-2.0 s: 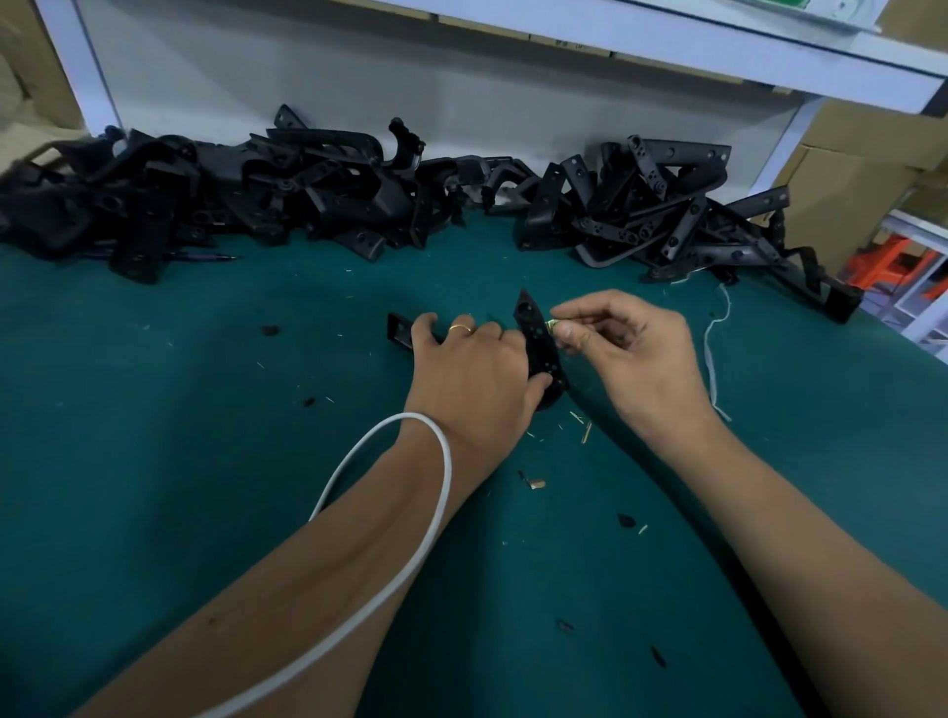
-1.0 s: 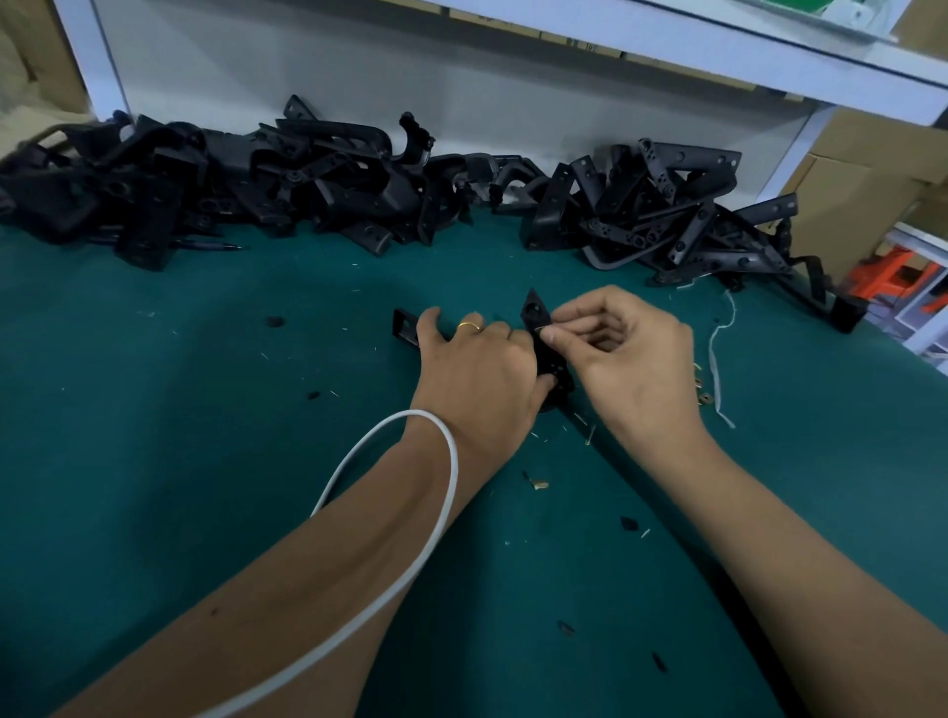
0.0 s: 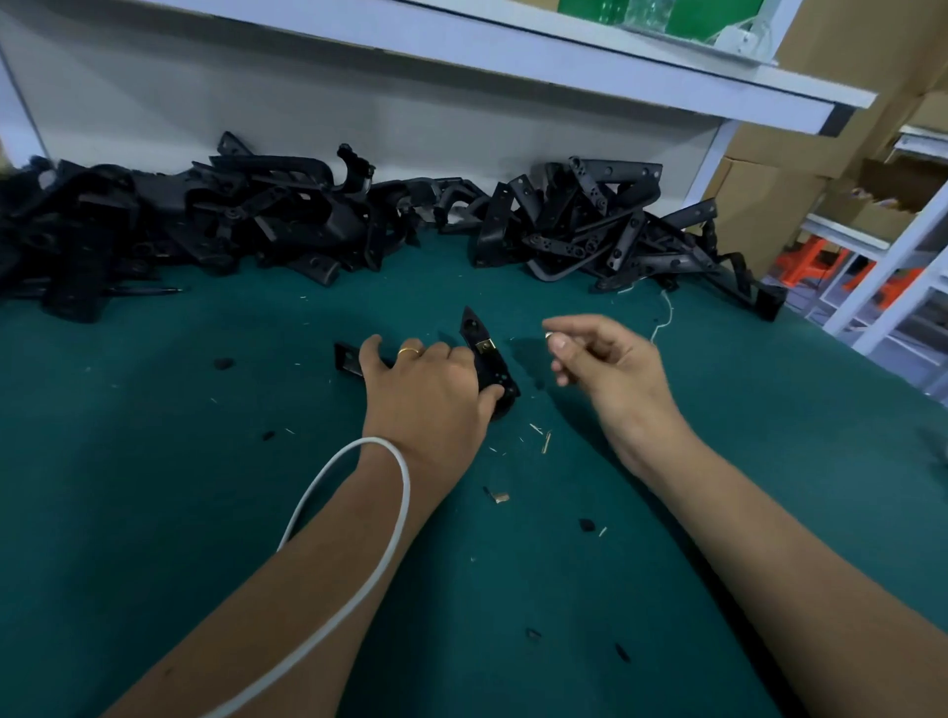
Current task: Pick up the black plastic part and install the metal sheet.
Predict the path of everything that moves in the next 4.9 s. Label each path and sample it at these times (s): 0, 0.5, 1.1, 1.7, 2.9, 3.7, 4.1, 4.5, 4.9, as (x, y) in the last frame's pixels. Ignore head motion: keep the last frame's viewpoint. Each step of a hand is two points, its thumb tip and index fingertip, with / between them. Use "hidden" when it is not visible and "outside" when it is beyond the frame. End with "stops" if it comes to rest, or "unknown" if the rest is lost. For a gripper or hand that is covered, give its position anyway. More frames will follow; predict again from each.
small brass metal clip: (550, 336) (534, 360) (528, 364) (521, 374) hidden hidden hidden hidden hidden
right hand: (553, 347)/(548, 331) (543, 367)/(532, 353) (537, 371)/(534, 357) (525, 383)/(529, 371) unknown

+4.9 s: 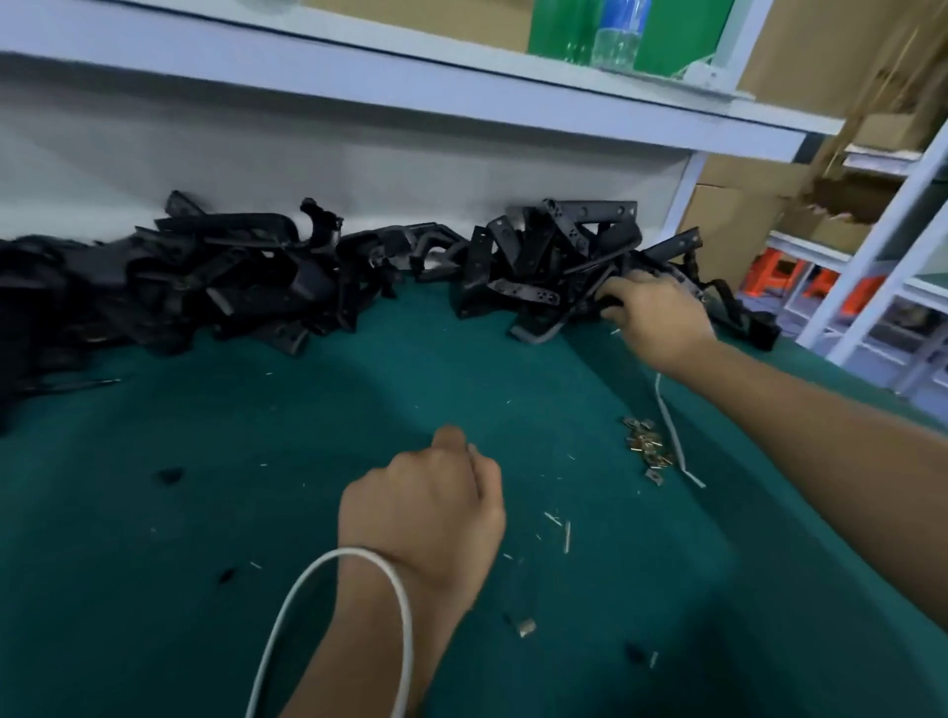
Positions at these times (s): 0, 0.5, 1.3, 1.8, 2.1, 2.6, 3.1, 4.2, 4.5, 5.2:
black curved plastic part: hidden (549, 438) (528, 480) (522, 478) (520, 471) (517, 465) (516, 466) (532, 470) stops
small brass metal clip: hidden hidden hidden (615, 441) (576, 508) stops
left hand: (468, 444)/(448, 480) (510, 429)/(440, 419) (546, 491)/(492, 498) (543, 485)/(491, 492) (533, 471)/(486, 489) (528, 466)/(483, 488) (528, 465)/(483, 482) (543, 477)/(499, 469) (541, 478)/(498, 466) (535, 475)/(502, 472)
right hand: (617, 306)/(611, 295) (587, 395)/(599, 424) (625, 423)/(632, 428) (607, 427)/(608, 417) (598, 447)/(598, 440) (595, 485)/(598, 475) (597, 448)/(599, 457) (550, 431)/(538, 427) (543, 430)/(534, 426) (542, 429)/(538, 426)

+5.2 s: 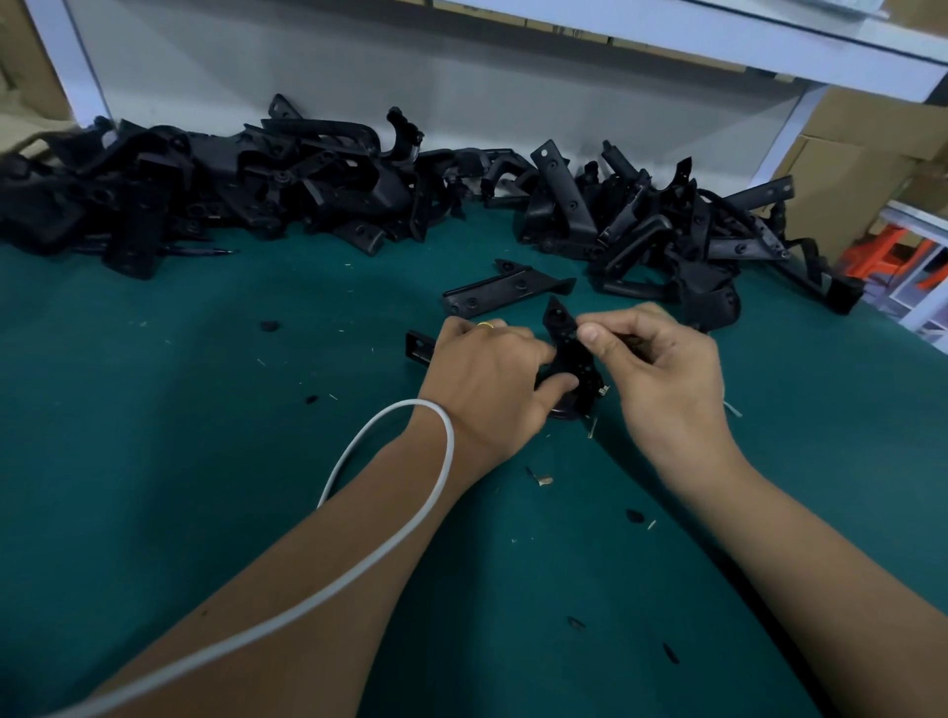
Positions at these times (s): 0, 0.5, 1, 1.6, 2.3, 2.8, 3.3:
black curved plastic part: (570, 367) (568, 368) (540, 346) (548, 353) (552, 357) (561, 363) (552, 355)
small brass metal clip: (603, 391) (603, 391) (603, 391) (608, 353) (583, 353) (581, 367) (570, 354)
left hand: (574, 368)/(543, 367) (568, 365)/(529, 381) (546, 346)/(509, 363) (554, 354)/(515, 368) (560, 356)/(521, 365) (569, 366)/(532, 379) (555, 359)/(513, 379)
right hand: (587, 325)/(583, 318) (573, 335)/(571, 326) (610, 381)/(603, 369) (611, 354)/(616, 347) (588, 357)/(579, 345) (587, 371)/(590, 357) (734, 309)/(721, 323)

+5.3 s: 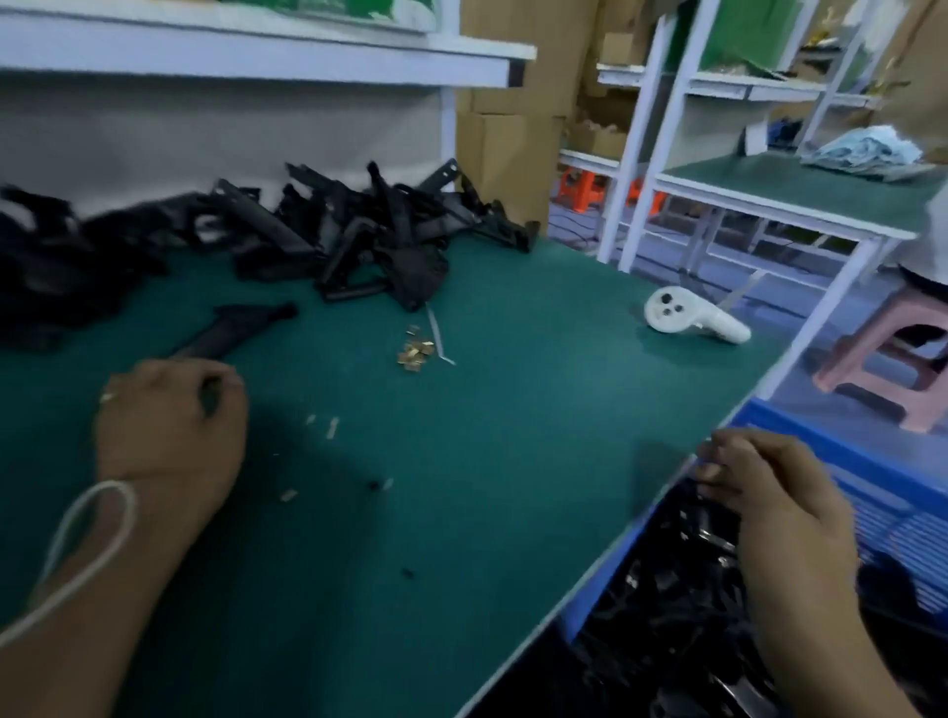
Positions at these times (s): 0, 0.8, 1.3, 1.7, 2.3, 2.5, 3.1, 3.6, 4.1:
black curved plastic part: (231, 329) (239, 361) (250, 385) (265, 381) (290, 380) stops

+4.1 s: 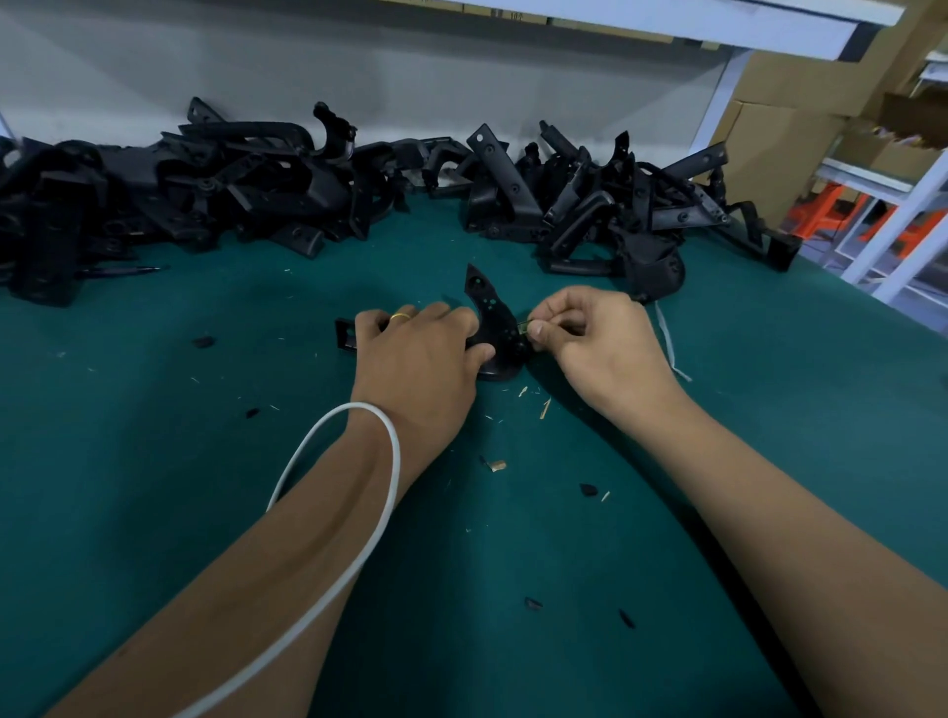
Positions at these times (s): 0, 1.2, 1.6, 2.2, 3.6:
black curved plastic part: (495, 339) (500, 343) (498, 343) (513, 349) (513, 355)
small brass metal clip: hidden (627, 350) (592, 334) (531, 305) hidden
left hand: (485, 335)/(467, 341) (493, 339)/(476, 349) (492, 335)/(475, 346) (504, 341)/(489, 346) (507, 347)/(492, 351)
right hand: (535, 323)/(535, 330) (635, 343)/(644, 346) (642, 322)/(628, 325) (540, 307)/(544, 299) (515, 306)/(528, 312)

